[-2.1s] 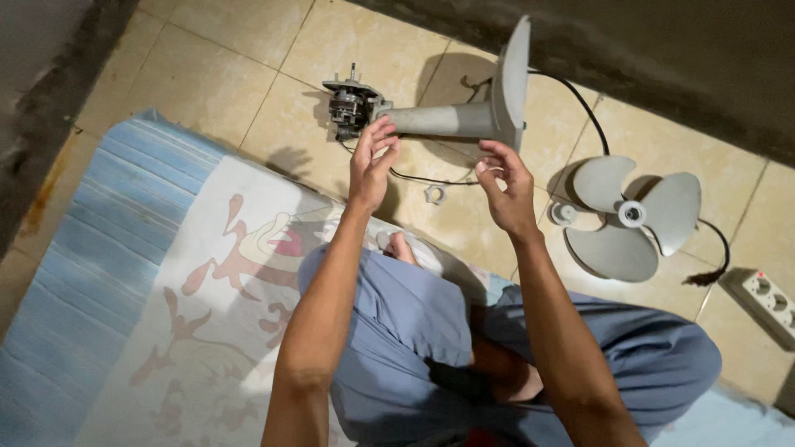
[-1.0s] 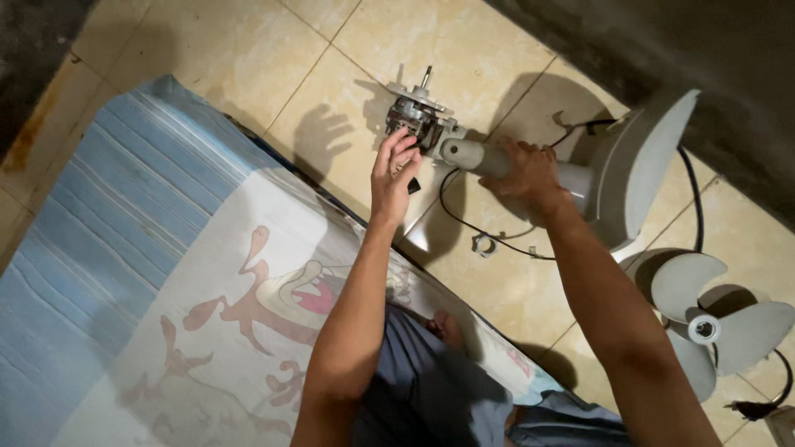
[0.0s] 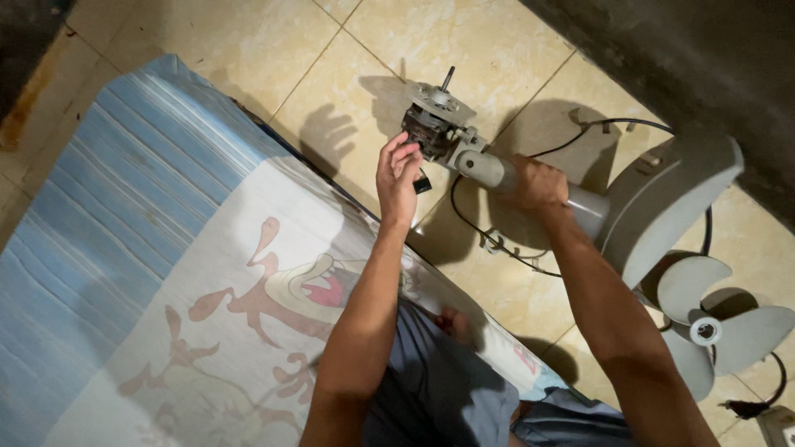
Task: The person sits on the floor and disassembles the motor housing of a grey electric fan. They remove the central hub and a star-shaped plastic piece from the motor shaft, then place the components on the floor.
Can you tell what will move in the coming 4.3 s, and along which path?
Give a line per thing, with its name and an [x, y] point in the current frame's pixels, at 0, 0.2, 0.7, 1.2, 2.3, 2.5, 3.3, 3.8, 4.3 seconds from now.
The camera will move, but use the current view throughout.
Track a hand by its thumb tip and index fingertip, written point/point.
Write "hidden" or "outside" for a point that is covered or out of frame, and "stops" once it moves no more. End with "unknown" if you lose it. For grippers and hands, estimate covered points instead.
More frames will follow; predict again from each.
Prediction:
grey electric fan body: [562, 199] [566, 208] [580, 221] [583, 230] [576, 226] stops
star-shaped grey plastic nut: [492, 241] [492, 241] [492, 241] [492, 241] [492, 241] [492, 241] [492, 241] [484, 245] [477, 249]
left hand: [417, 155]/[404, 136] [417, 150]/[406, 132] [395, 148]/[383, 120] [406, 138]/[405, 120] [412, 135]/[416, 117] [410, 135]/[413, 118] [405, 134]/[410, 118] stops
right hand: [492, 198]/[513, 152] [494, 202]/[510, 153] [507, 188]/[522, 167] [515, 190]/[534, 177] [505, 199]/[533, 176] [504, 201]/[532, 176] [502, 224]/[518, 214] [462, 238]/[462, 213] [466, 242]/[470, 219]

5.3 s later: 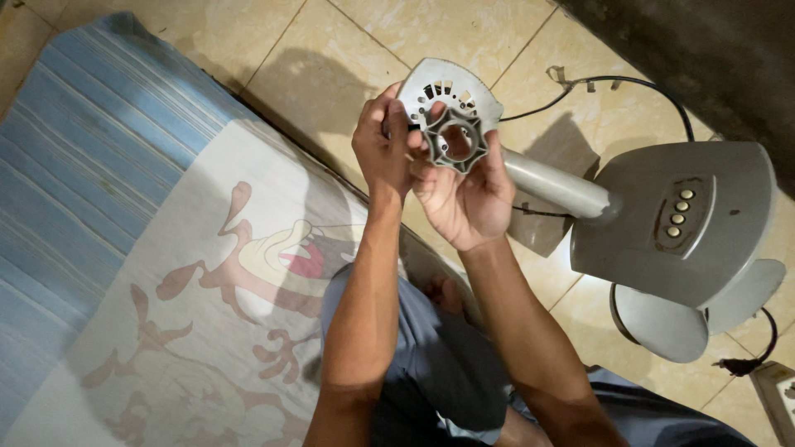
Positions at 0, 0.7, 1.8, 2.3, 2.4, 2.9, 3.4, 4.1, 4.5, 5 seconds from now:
grey electric fan body: [573, 195] [578, 198] [588, 200] stops
star-shaped grey plastic nut: [455, 139] [474, 140] [511, 125] [481, 126] [486, 123] [534, 122] [510, 127] [469, 126] stops
left hand: [394, 102]/[400, 88] [391, 105]/[398, 90] [391, 104]/[402, 85] [401, 100]/[411, 83] [401, 100]/[412, 83] [406, 98]/[415, 78] [409, 100]/[417, 82] stops
right hand: [499, 126]/[435, 109] [516, 140]/[465, 108] [495, 153]/[538, 102] [467, 150]/[501, 96] [473, 148]/[507, 96] [562, 136]/[556, 93] [499, 145]/[536, 93] [458, 153]/[489, 101] [456, 152]/[485, 100] [452, 153]/[480, 102]

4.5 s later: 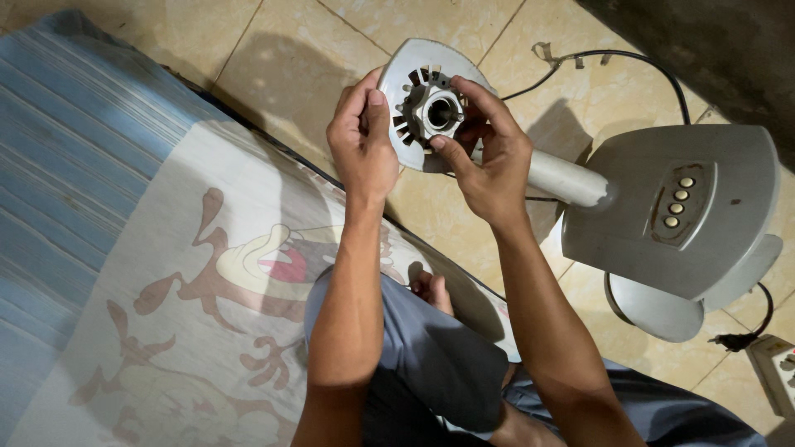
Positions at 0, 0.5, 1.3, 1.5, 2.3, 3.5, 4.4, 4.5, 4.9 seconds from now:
right hand: [431, 142]/[457, 83] [426, 143]/[451, 86] [417, 141]/[454, 85] [414, 147]/[455, 84] [435, 140]/[440, 84] [440, 146]/[445, 88] [428, 152]/[445, 90] [439, 150]/[442, 90] [433, 142]/[449, 88]

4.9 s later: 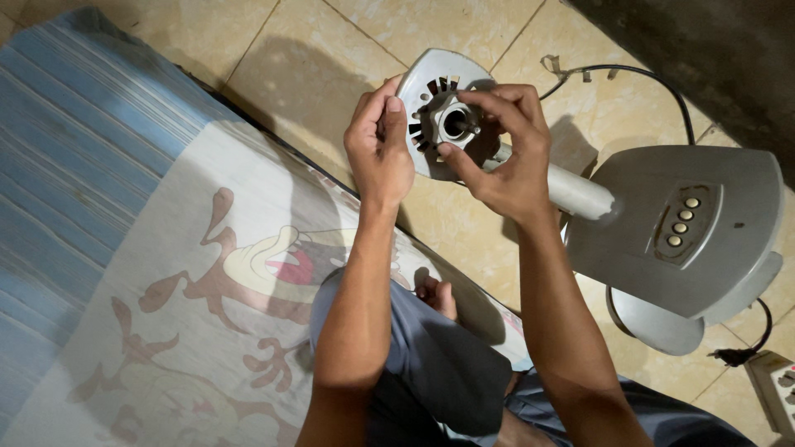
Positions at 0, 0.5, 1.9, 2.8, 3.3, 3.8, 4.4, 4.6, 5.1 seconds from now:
right hand: [446, 151]/[465, 99] [434, 163]/[477, 92] [448, 173]/[459, 92] [435, 152]/[490, 84] [456, 158]/[464, 96] [449, 155]/[467, 100] [450, 163]/[476, 83] [459, 159]/[459, 95] [447, 156]/[467, 101]

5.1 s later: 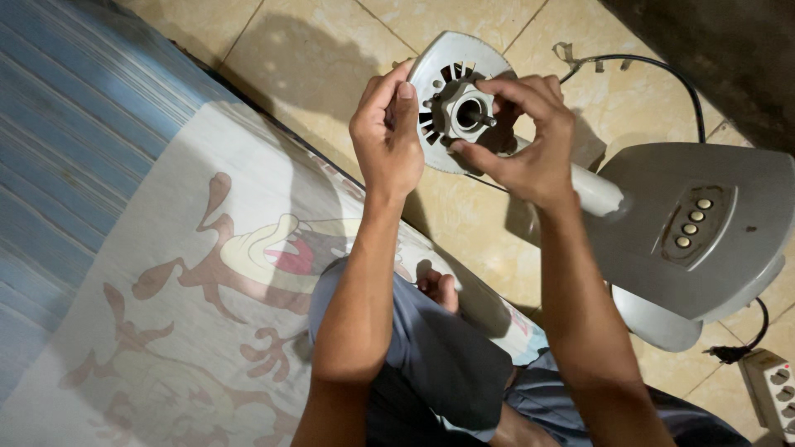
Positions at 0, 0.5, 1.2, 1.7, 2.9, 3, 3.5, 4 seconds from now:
grey electric fan body: [591, 191] [586, 195] [593, 195] [580, 193] [589, 214] stops
star-shaped grey plastic nut: [467, 113] [466, 117] [464, 117] [460, 118] [456, 131] stops
left hand: [409, 84]/[414, 63] [410, 83]/[415, 62] [407, 84]/[413, 62] [405, 83]/[412, 65] [397, 91]/[410, 76] [395, 92]/[407, 73] stops
right hand: [457, 146]/[481, 90] [442, 143]/[490, 100] [461, 150]/[467, 90] [443, 148]/[478, 97] [459, 160]/[480, 109] [457, 161]/[478, 110] [457, 162]/[481, 100] [448, 170]/[468, 106]

